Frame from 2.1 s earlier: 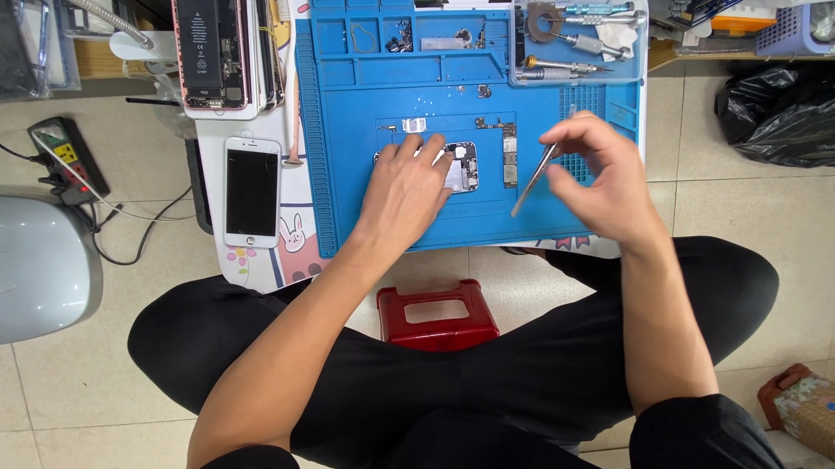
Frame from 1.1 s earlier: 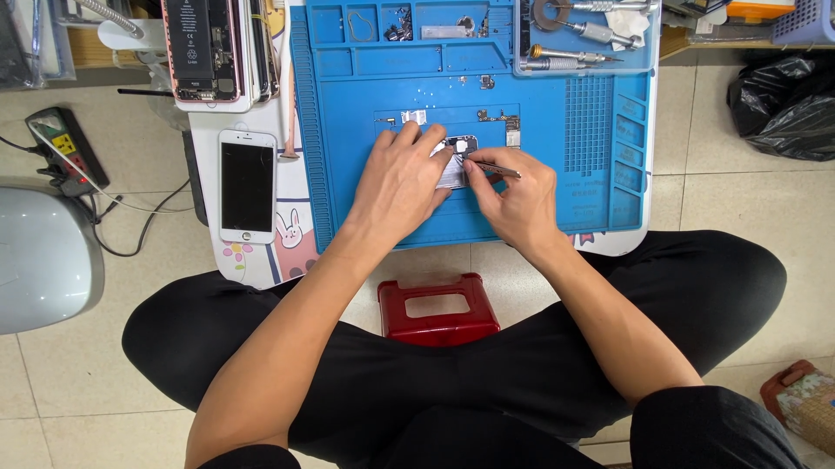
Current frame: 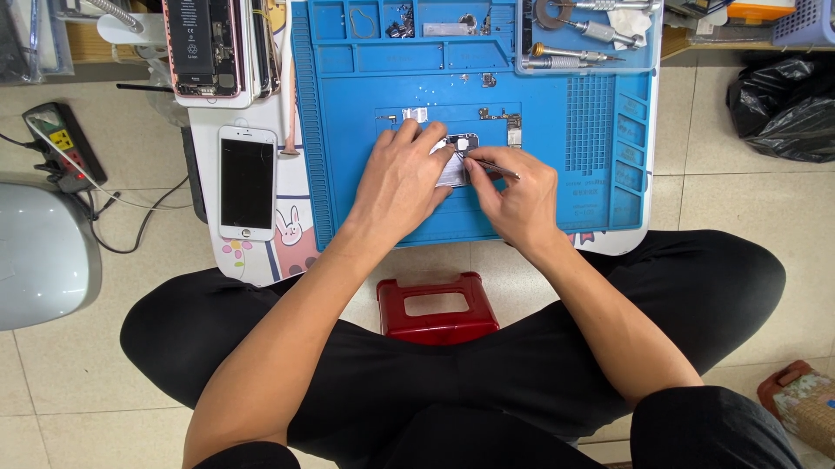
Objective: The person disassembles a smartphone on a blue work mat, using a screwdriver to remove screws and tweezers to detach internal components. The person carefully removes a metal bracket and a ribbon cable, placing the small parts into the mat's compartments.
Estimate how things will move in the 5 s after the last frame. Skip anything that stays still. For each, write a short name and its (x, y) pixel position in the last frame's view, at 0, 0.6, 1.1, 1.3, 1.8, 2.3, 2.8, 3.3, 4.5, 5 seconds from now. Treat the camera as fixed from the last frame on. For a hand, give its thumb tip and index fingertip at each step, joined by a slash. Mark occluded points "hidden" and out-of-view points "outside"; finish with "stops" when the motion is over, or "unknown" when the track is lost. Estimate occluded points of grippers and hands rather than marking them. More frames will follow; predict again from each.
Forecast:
metal tweezers: (492, 168) (500, 164) (503, 162) (509, 159) (532, 150) (559, 171) (546, 175) (545, 174) (594, 98) (613, 95)
left hand: (442, 189)/(448, 153) (441, 190)/(447, 153) (442, 189)/(447, 153) (442, 185)/(446, 155) (453, 152)/(450, 159) (463, 144)/(468, 144) (466, 148)/(472, 146) (467, 151)/(473, 140) (447, 186)/(453, 156) (446, 185)/(452, 157)
right hand: (469, 156)/(469, 156) (475, 155)/(472, 155) (476, 156)/(471, 154) (478, 154)/(476, 154) (485, 155)/(483, 153) (502, 153)/(498, 161) (496, 156)/(489, 164) (496, 153)/(492, 163) (566, 93)/(566, 84) (575, 88)/(578, 80)

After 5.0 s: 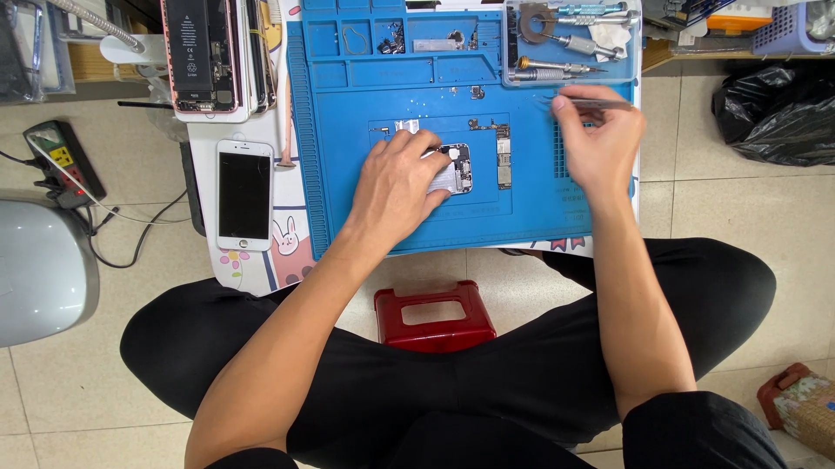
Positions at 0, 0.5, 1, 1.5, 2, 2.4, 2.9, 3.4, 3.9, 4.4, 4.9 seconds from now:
metal tweezers: (587, 103) (588, 154) (559, 143) stops
silver precision screwdriver: (582, 46) (582, 46) (582, 46) (577, 43) (605, 32) (520, 124) (496, 134) (476, 153) (472, 163) (453, 155) (458, 154)
right hand: (560, 97)/(563, 90) (599, 157)/(577, 136) (598, 141)/(572, 108) (582, 41)/(598, 36) (595, 40)/(607, 26) (503, 132)/(507, 131) (480, 151)/(480, 144) (467, 165)/(466, 156) (460, 169)/(462, 160) (460, 152)/(461, 149) (462, 151)/(469, 150)

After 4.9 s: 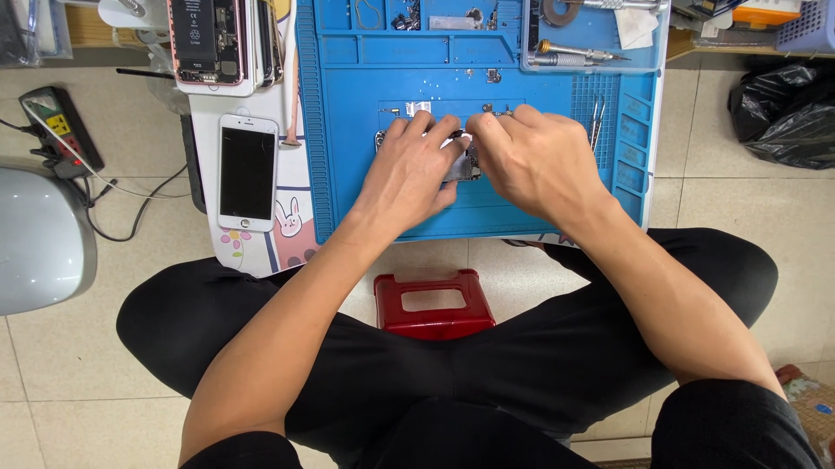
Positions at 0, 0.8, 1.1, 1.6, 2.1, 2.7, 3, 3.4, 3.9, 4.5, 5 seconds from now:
metal tweezers: (596, 125) (596, 125) (596, 125) (596, 125) (596, 125) (596, 125) (596, 125) (596, 125) (565, 172) (526, 159) (528, 151)
silver precision screwdriver: (475, 141) (470, 139) (469, 139) (472, 143) (485, 147) (641, 12) (626, 21) (607, 29) stops
right hand: (479, 137)/(485, 136) (476, 141)/(487, 138) (477, 140)/(486, 139) (473, 147)/(482, 138) (483, 156)/(481, 138) (629, 18)/(641, 4) (612, 26)/(620, 12) (630, 32)/(625, 32) (596, 137)/(586, 133) (506, 152)/(506, 144) (488, 156)/(489, 157)

